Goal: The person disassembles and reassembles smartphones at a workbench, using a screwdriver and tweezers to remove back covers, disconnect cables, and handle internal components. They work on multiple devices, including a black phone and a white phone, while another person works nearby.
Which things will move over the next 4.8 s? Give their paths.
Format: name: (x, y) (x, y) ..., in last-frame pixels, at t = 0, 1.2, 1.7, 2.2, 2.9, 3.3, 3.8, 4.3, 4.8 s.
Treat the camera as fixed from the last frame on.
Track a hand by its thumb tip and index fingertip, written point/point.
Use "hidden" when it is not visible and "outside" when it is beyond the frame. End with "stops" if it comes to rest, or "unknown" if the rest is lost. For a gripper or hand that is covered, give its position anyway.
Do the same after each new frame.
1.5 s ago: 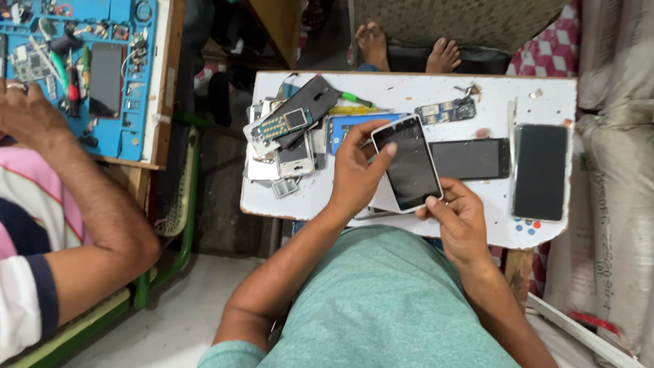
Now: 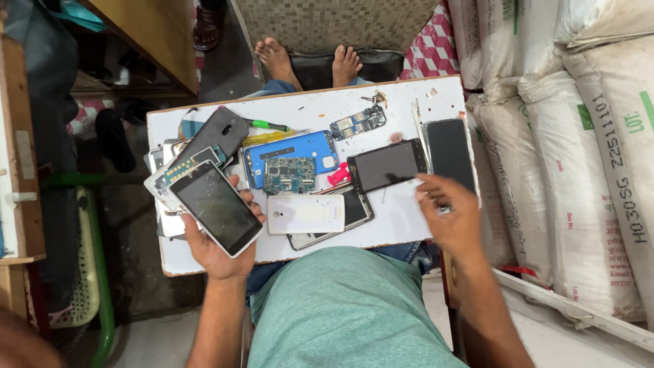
white smartphone body: (216, 209) (287, 204) (283, 200) (278, 212) (287, 200) (273, 198) (288, 198) stops
cracked black screen panel: (216, 209) hidden hidden (279, 210) (289, 199) (274, 197) (289, 197) stops
metal tweezers: (420, 136) (420, 136) (420, 136) (424, 135) (395, 176) (339, 236) (376, 212) (366, 228) (366, 229)
left hand: (182, 216)/(236, 179) (299, 226)/(289, 194) (294, 224)/(286, 192) (271, 215)/(290, 192) (280, 201)/(292, 176) (265, 200)/(278, 174) (293, 206)/(284, 168) (303, 213)/(274, 168) (301, 212)/(276, 169)
right hand: (419, 198)/(419, 178) (416, 143)/(429, 141) (419, 136)/(430, 133) (422, 133)/(432, 130) (407, 163)/(401, 155) (345, 251)/(341, 241) (356, 215)/(360, 207) (346, 221)/(351, 215) (345, 219)/(349, 214)

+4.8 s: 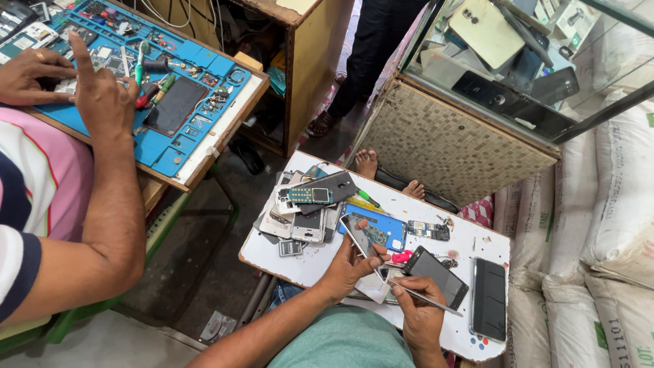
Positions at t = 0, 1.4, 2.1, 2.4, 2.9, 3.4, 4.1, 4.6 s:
white smartphone body: (365, 248) (366, 247) (371, 254) (367, 248) (364, 228) (363, 230) (369, 236) (363, 243)
cracked black screen panel: (366, 247) (367, 245) (371, 252) (367, 246) (364, 228) (363, 230) (369, 234) (365, 241)
metal tweezers: (425, 298) (433, 302) (430, 322) (448, 306) (445, 288) (440, 289) (429, 295) (422, 299)
left hand: (377, 260)/(365, 222) (377, 260)/(365, 221) (380, 262)/(372, 231) (377, 257)/(366, 220) (370, 246)/(365, 200) (373, 250)/(367, 204) (383, 254)/(370, 210) (381, 264)/(364, 227)
right hand: (397, 288)/(402, 285) (401, 288)/(409, 286) (399, 287)/(410, 285) (419, 286)/(427, 281) (407, 281)/(422, 266) (401, 280)/(409, 275) (401, 275)/(409, 274) (398, 281)/(406, 278)

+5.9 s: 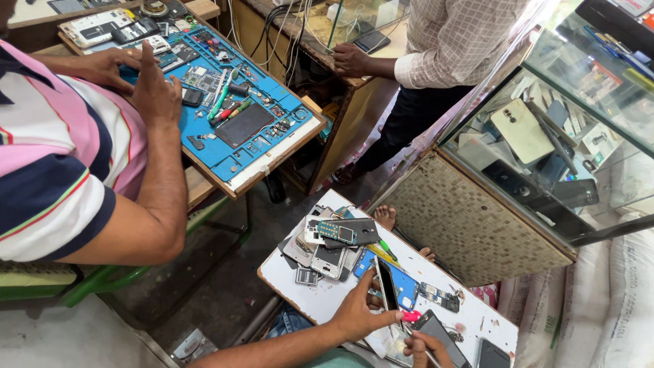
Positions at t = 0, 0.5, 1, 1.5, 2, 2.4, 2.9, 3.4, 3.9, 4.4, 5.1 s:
white smartphone body: (386, 291) (404, 303) (404, 311) (415, 314) (414, 313) (398, 297) (396, 289) (411, 315) (403, 316) (399, 299) (400, 293)
cracked black screen panel: (388, 289) (407, 301) (408, 312) (423, 317) (426, 318) (405, 303) (403, 291) (413, 322) (408, 322) (407, 322) (401, 336)
metal tweezers: (426, 353) (444, 357) (440, 355) (439, 351) (441, 349) (442, 347) (437, 349) (458, 337) (452, 332) (456, 341) outside
left hand: (399, 318)/(380, 267) (405, 336)/(401, 278) (404, 345)/(407, 295) (410, 346)/(414, 297) (409, 342)/(418, 295) (401, 304)/(406, 302) (405, 294)/(403, 287) (411, 320)/(416, 321) (404, 314)/(416, 319) (394, 295)/(409, 305) (389, 287)/(410, 295)
right hand: (418, 338)/(417, 333) (433, 335)/(434, 329) (417, 332)/(429, 328) (420, 325)/(434, 323) (425, 326)/(438, 321) (428, 326)/(435, 321) (422, 329)/(428, 323) (445, 316)/(447, 308) (424, 313)/(442, 302) (427, 324)/(443, 318) (429, 357)/(437, 357)

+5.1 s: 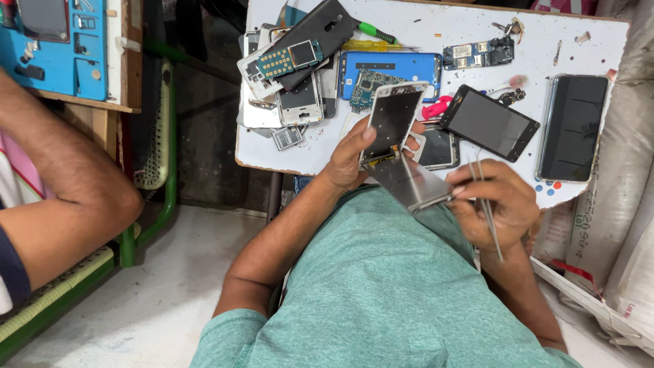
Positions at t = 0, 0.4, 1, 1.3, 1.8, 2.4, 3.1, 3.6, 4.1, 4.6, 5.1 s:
white smartphone body: (392, 123) (404, 140) (399, 132) (377, 118) (373, 120) stops
cracked black screen panel: (407, 181) (435, 124) (416, 105) (385, 87) (380, 86) stops
metal tweezers: (486, 210) (513, 125) (529, 129) (469, 176) (444, 174) (445, 175) (445, 177) (445, 182) (438, 187) (440, 186) (450, 178)
left hand: (370, 129)/(410, 115) (383, 113)/(432, 125) (380, 109)/(425, 117) (358, 103)/(403, 101) (356, 112)/(402, 105) (356, 113)/(403, 107) (356, 113)/(402, 106) (357, 114)/(401, 105) (359, 112)/(401, 104) stops
right hand: (448, 189)/(459, 185) (491, 102)/(490, 97) (521, 97)/(502, 90) (450, 156)/(453, 144) (420, 164)/(422, 150) (419, 163)/(419, 151) (419, 165)/(419, 153) (417, 168)/(416, 155) (414, 171)/(413, 161) (414, 169)/(413, 160) (426, 164)/(430, 161)

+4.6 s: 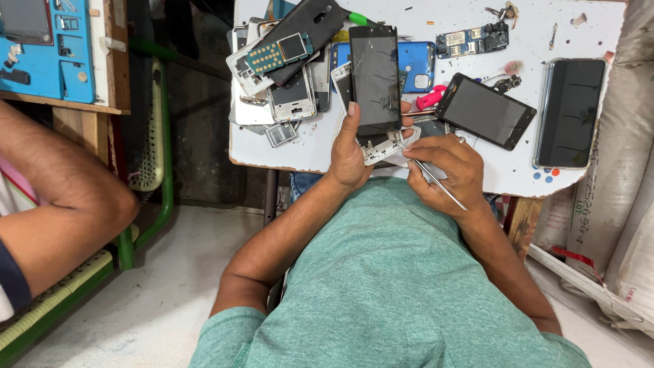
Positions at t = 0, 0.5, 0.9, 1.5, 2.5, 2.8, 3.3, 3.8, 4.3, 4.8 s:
white smartphone body: (367, 114) (364, 113) (391, 131) (399, 131) (397, 142) (397, 143) (395, 145) (397, 153) stops
cracked black screen panel: (375, 80) (372, 79) (408, 134) (430, 146) (414, 147) (412, 147) (410, 151) (412, 162) stops
metal tweezers: (435, 180) (446, 172) (527, 160) (531, 148) (437, 156) (435, 156) (433, 157) (432, 162) (427, 164) (439, 162)
left hand: (351, 105)/(395, 97) (350, 103)/(394, 98) (406, 170)/(406, 122) (405, 154)/(406, 122) (397, 149)/(410, 128) (395, 152)/(410, 129) (397, 148)/(409, 132) (404, 124)/(407, 104) (402, 118)/(403, 112) (399, 117)/(396, 116)
right hand: (409, 163)/(408, 154) (421, 158)/(425, 155) (510, 157)/(514, 151) (517, 141)/(524, 134) (427, 129)/(422, 124) (426, 128)/(421, 123) (424, 132)/(420, 125) (422, 138)/(417, 132) (416, 146)/(411, 137) (421, 141)/(420, 136)

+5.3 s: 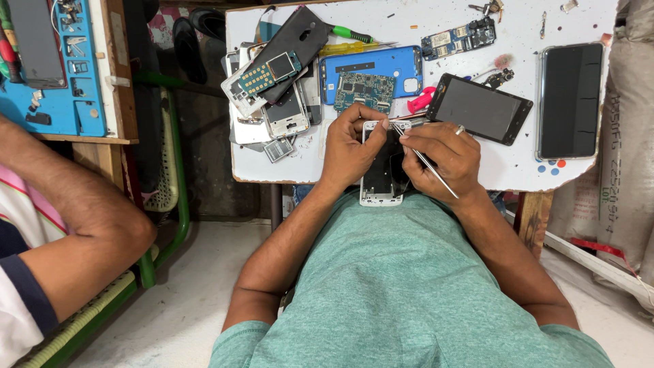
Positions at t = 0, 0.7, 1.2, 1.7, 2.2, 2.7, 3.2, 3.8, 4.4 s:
cracked black screen panel: (401, 170) (401, 169) (399, 170) (400, 171) (399, 170) (400, 170) (400, 170) (404, 170) (422, 163)
metal tweezers: (426, 162) (426, 160) (425, 161) (425, 162) (427, 160) (428, 158) (430, 158) (436, 158) (466, 161)
left hand: (387, 122)/(383, 123) (382, 130)/(383, 120) (380, 126)/(381, 121) (379, 127)/(381, 123) (380, 127)/(381, 123) (381, 126)/(381, 122) (382, 126)/(381, 123) (381, 127)/(382, 121) (379, 137)/(379, 111)
right hand: (408, 145)/(405, 141) (406, 143)/(406, 140) (402, 143)/(404, 141) (401, 144)/(404, 142) (405, 143)/(407, 139) (403, 142)/(407, 138) (404, 142)/(409, 137) (410, 139)/(415, 134) (427, 181)/(447, 155)

